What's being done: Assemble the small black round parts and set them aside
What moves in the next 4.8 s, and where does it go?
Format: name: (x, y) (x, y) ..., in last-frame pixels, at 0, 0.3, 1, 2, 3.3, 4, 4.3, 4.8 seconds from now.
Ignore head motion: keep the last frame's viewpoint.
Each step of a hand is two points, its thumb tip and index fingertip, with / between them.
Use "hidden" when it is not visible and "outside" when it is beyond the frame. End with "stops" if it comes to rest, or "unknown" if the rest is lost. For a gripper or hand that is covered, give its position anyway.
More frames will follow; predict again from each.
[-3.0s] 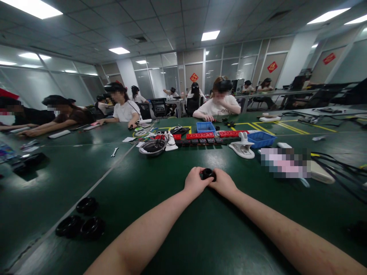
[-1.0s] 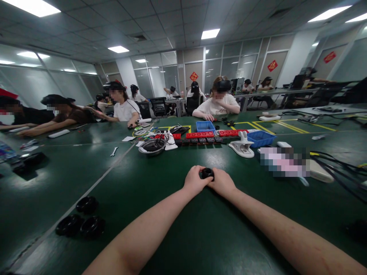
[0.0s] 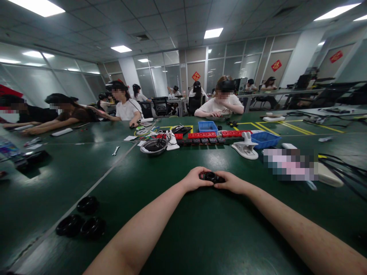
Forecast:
right hand: (215, 186)/(209, 178) (215, 187)/(212, 180) (214, 189)/(209, 175) (216, 188)/(210, 180) (216, 188)/(210, 180) (215, 188)/(213, 181) (212, 187)/(216, 181) (210, 186)/(212, 177)

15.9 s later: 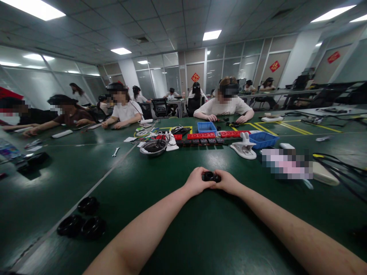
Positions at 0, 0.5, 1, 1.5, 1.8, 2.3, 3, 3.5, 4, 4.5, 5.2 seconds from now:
right hand: (211, 186)/(213, 180) (210, 188)/(208, 175) (213, 189)/(208, 180) (213, 189)/(209, 180) (210, 185)/(213, 179) (213, 190)/(207, 179) (215, 189)/(210, 182) (210, 185)/(214, 179) (212, 188)/(209, 177) stops

